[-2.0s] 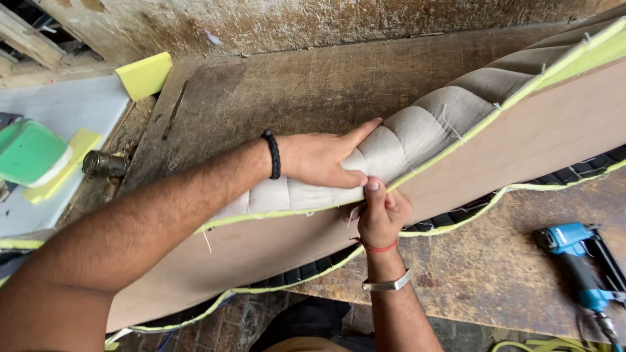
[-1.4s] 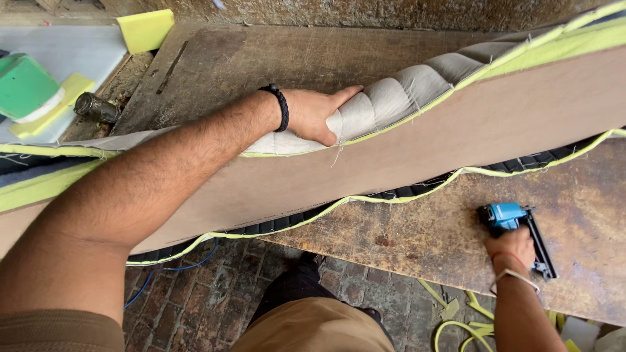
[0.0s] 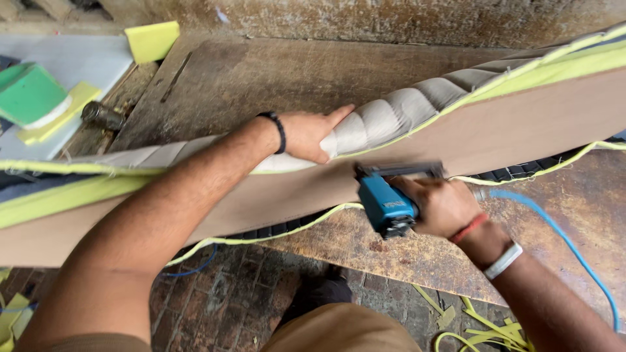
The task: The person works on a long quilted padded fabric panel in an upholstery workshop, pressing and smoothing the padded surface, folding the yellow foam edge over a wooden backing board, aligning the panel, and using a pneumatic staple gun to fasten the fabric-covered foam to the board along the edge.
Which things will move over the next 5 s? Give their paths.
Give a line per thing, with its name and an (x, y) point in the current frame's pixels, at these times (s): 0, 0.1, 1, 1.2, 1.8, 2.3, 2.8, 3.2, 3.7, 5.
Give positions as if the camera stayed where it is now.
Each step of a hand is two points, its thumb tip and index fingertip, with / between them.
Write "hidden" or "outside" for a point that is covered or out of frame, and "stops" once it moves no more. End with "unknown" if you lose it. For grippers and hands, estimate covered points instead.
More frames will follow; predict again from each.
long quilted beige panel with wooden backing board: (318, 181) (323, 182) (476, 148) (480, 138) (617, 130) outside (515, 155) outside outside (528, 150)
blue pneumatic staple gun: (401, 196) (428, 210) (515, 256) (515, 256) (515, 256) (515, 256) (515, 256) hidden hidden (507, 261)
left hand: (324, 162)/(350, 103) (326, 164)/(349, 104) (497, 117)/(480, 69) (493, 110)/(469, 69) outside outside (501, 126)/(496, 138) outside outside outside
right hand: (410, 211)/(392, 175) (436, 225)/(424, 195) outside outside outside outside outside outside outside (481, 276)/(497, 256)

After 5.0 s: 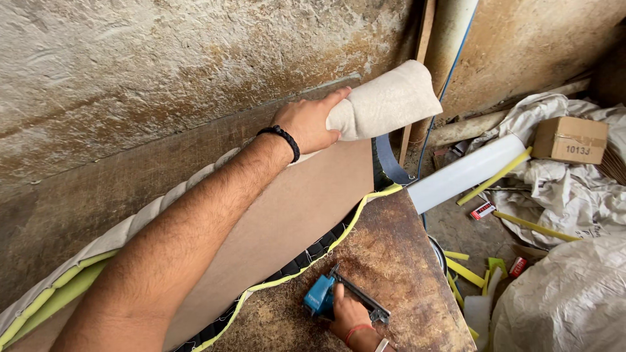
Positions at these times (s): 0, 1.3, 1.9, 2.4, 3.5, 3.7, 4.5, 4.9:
long quilted beige panel with wooden backing board: (245, 230) (187, 243) (156, 274) (90, 329) (65, 309) (102, 285) (90, 304) (93, 309)
blue pneumatic staple gun: (335, 298) (364, 242) (334, 255) stops
left hand: (336, 137)/(350, 86) (340, 140)/(346, 93) (107, 218)/(114, 216) (98, 303)/(87, 261) (63, 304)/(21, 298) (102, 269)/(57, 265) (63, 338)/(33, 298) (55, 336)/(1, 310)
right hand: (329, 318)/(339, 288) (362, 258)/(369, 236) (231, 263)/(212, 235) (182, 234)/(174, 255) (183, 125)/(186, 147) (209, 108)/(211, 128) (193, 167)/(200, 196) (216, 183)/(221, 192)

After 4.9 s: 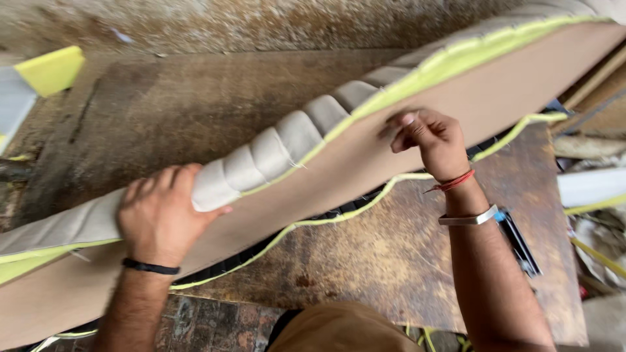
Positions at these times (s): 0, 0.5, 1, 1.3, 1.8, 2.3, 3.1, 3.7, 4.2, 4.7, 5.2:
long quilted beige panel with wooden backing board: (259, 200) (275, 195) (338, 137) (281, 145) (140, 195) (59, 223) (17, 237) (106, 211) (41, 216) (91, 224) (166, 208)
blue pneumatic staple gun: (512, 240) (493, 234) (341, 225) stops
left hand: (225, 212)/(192, 172) (236, 195)/(193, 172) (316, 128)/(306, 82) (169, 140)/(155, 112) outside outside outside (82, 198)/(114, 203) outside/(44, 182) (20, 255)/(46, 191) (39, 246)/(48, 205)
right hand: (411, 119)/(402, 130) (472, 233)/(494, 225) (338, 237)/(338, 223) (258, 211)/(256, 198) (2, 256)/outside outside outside/(10, 260) (6, 242)/(30, 255) (12, 260)/outside (66, 253)/(74, 268) (164, 243)/(162, 241)

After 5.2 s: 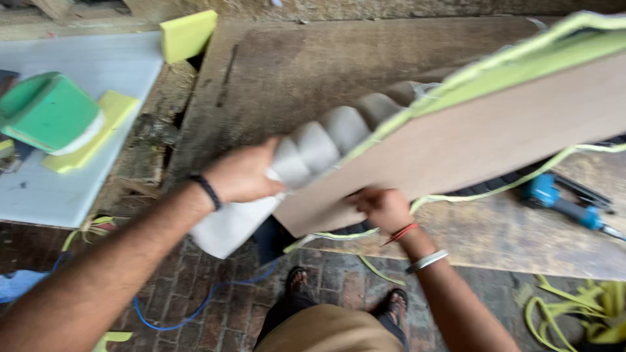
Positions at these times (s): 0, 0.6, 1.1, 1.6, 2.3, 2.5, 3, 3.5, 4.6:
long quilted beige panel with wooden backing board: (469, 137) (440, 118) (412, 138) (445, 147) (544, 111) (580, 100) (567, 96) (495, 115) (525, 125)
blue pneumatic staple gun: (562, 198) (524, 186) (375, 230) (363, 244) (574, 196) stops
left hand: (284, 188)/(282, 147) (247, 178)/(243, 145) (265, 181)/(278, 126) (268, 192)/(286, 139) (445, 77)/(416, 74) (475, 87)/(445, 56) (481, 22)/(462, 56) (431, 104)/(427, 118) (476, 141)/(478, 68)
right hand: (361, 201)/(354, 200) (497, 202)/(515, 174) (400, 250)/(370, 206) (378, 265)/(365, 215) (508, 196)/(513, 187) (533, 128)/(490, 116) (518, 61)/(501, 88) (518, 114)/(500, 148) (492, 145)/(471, 172)

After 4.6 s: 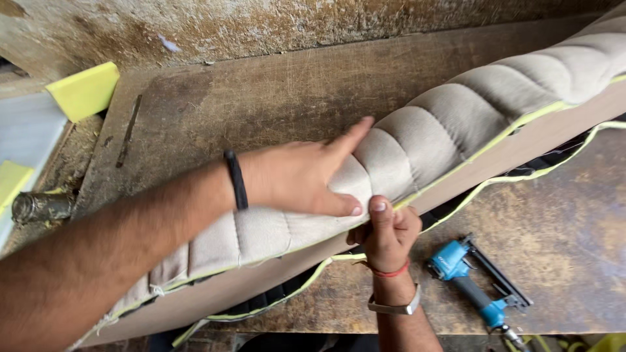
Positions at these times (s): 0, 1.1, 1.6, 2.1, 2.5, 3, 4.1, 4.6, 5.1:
long quilted beige panel with wooden backing board: (411, 181) (385, 149) (375, 172) (363, 165) (353, 174) (361, 171) (365, 178) (386, 167) (374, 169)
left hand: (350, 210)/(355, 119) (301, 179)/(295, 119) (309, 180)/(303, 114) (292, 108)/(285, 118) (309, 140)/(310, 155) (327, 153)/(343, 116) (339, 155)/(361, 105) (327, 195)/(309, 133) (316, 176)/(300, 122)
right hand: (382, 203)/(369, 232) (344, 151)/(340, 176) (349, 139)/(335, 167) (325, 122)/(312, 147) (347, 144)/(338, 176) (346, 161)/(334, 168) (348, 180)/(351, 161) (346, 174)/(331, 193) (324, 162)/(319, 191)

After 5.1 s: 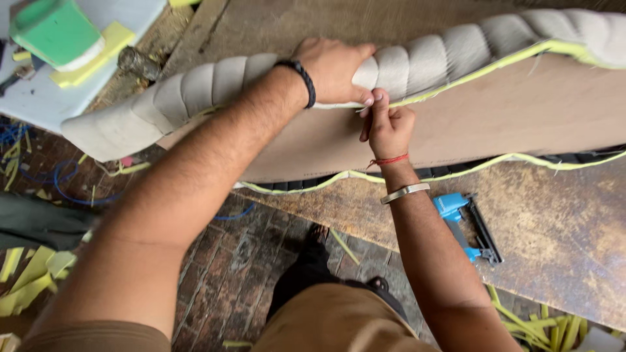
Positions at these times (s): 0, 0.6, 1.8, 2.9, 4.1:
long quilted beige panel with wooden backing board: (421, 112) (416, 108) (403, 109) (406, 117) (395, 241)
left hand: (368, 101)/(369, 51) (338, 57)/(319, 66) (345, 78)/(348, 83) (346, 114)/(354, 63) (365, 298)/(371, 259)
right hand: (379, 93)/(365, 121) (386, 82)/(374, 112) (373, 95)/(359, 110) (359, 102)/(351, 125) (384, 323)/(378, 297)

